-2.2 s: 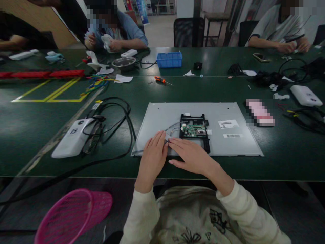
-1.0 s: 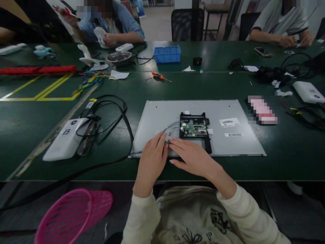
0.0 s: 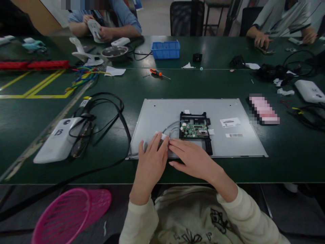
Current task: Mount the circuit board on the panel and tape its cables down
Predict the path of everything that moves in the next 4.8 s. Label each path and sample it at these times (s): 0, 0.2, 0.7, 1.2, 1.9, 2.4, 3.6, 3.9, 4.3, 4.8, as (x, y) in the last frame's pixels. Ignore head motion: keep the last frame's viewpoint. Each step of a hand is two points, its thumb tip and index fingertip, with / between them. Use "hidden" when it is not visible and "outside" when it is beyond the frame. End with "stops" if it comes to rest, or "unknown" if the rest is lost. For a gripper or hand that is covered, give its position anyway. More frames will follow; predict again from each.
long white tape strip: (165, 137) (164, 136) (164, 139) (163, 138) (163, 138) (164, 139) (159, 136) (163, 129) (155, 127) (155, 126)
left hand: (165, 151)/(169, 138) (165, 151)/(169, 138) (165, 150)/(164, 136) (162, 150)/(161, 135) (162, 148)/(157, 132) (162, 151)/(157, 133) (173, 148)/(178, 141) (163, 140)/(167, 132) (153, 141)/(156, 133) (159, 141)/(160, 130)
right hand: (171, 164)/(167, 147) (172, 163)/(167, 147) (173, 160)/(167, 149) (172, 158)/(165, 148) (173, 160)/(166, 150) (182, 152)/(172, 144) (188, 151)/(178, 147) (189, 152)/(179, 148) (192, 151)/(182, 147) (216, 137)/(213, 130)

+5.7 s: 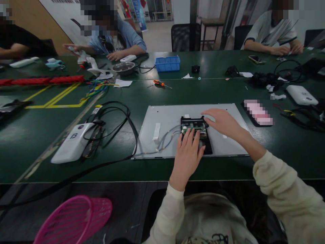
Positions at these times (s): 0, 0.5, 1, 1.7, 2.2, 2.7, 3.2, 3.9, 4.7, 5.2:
small white tape piece: (186, 116) (186, 116) (209, 114) (209, 115) hidden hidden hidden hidden (210, 115) (209, 113)
right hand: (207, 118)/(201, 114) (188, 117)/(187, 118) (212, 115)/(211, 115) (211, 118)/(207, 116) (206, 124)/(203, 113) (204, 127)/(202, 115) (203, 128)/(202, 116) (204, 125)/(202, 115) (212, 118)/(211, 116) (209, 113)/(207, 114)

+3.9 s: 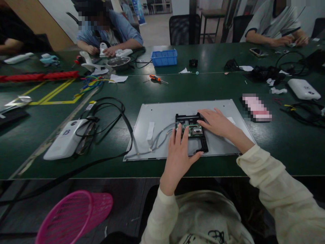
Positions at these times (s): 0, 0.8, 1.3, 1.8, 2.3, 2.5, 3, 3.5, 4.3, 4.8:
small white tape piece: hidden (206, 111) (204, 109) (182, 114) stops
small white tape piece: hidden hidden hidden hidden hidden hidden (215, 123) (212, 123) (206, 128) (206, 129)
left hand: (200, 152)/(189, 128) (198, 151)/(189, 128) (194, 143)/(190, 129) (191, 143)/(191, 131) (192, 143)/(191, 131) (191, 143)/(191, 130) (191, 144)/(191, 129) (192, 145)/(194, 132) (211, 144)/(207, 132) (207, 145)/(204, 131)
right hand: (199, 122)/(197, 112) (208, 114)/(207, 113) (205, 110)/(203, 110) (184, 114)/(186, 117) (184, 116)/(184, 118) (190, 113)/(186, 112) (217, 121)/(213, 117) (214, 123)/(213, 123) (206, 130)/(205, 128) (207, 123)/(207, 126)

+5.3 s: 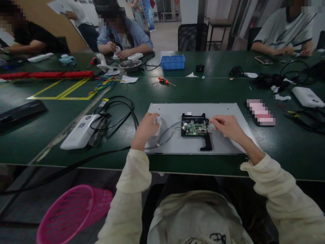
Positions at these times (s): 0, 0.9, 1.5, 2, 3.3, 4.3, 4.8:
long white tape strip: (158, 126) (164, 122) (167, 133) (167, 133) (168, 135) (167, 137) (161, 130)
left hand: (156, 123)/(160, 116) (155, 117)/(155, 116) (160, 129)/(162, 126) (160, 128)/(163, 122) (169, 136)/(167, 129) (170, 138)/(171, 130) (171, 141)/(175, 137)
right hand: (212, 121)/(211, 126) (212, 123)/(208, 123) (174, 156)/(170, 147) (173, 157)/(167, 148) (174, 155)/(170, 145) (202, 134)/(194, 130) (214, 132)/(211, 126)

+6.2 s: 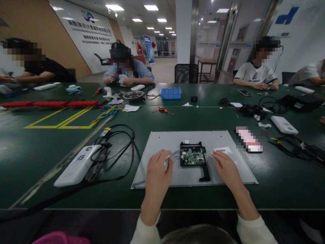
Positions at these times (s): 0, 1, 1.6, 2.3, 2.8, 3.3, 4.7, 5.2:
long white tape strip: (167, 160) (163, 152) stops
left hand: (170, 158)/(173, 153) (188, 143)/(187, 141) (188, 142)/(189, 143) (186, 137)/(187, 136) (184, 135)/(185, 134) (176, 136)/(177, 137) (187, 140)/(185, 138) (184, 140)/(187, 140)
right hand: (217, 160)/(211, 155) (214, 162)/(207, 158) (204, 142)/(200, 141) (213, 143)/(208, 142) (216, 155)/(211, 154) (215, 152)/(214, 153) (211, 150)/(211, 150) (211, 150)/(211, 150)

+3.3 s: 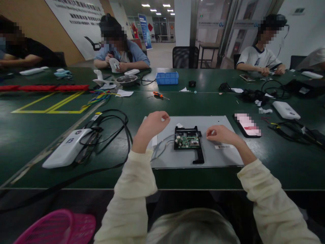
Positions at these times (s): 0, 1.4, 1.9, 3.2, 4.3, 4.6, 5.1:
left hand: (167, 120)/(169, 121) (181, 125)/(179, 123) (178, 125)/(180, 125) (176, 121)/(179, 118) (175, 129)/(178, 129) stops
right hand: (209, 137)/(208, 138) (205, 135)/(205, 135) (205, 135)/(205, 135) (204, 133)/(202, 130) (185, 126)/(180, 125) (183, 125)/(182, 127) (198, 120)/(197, 123)

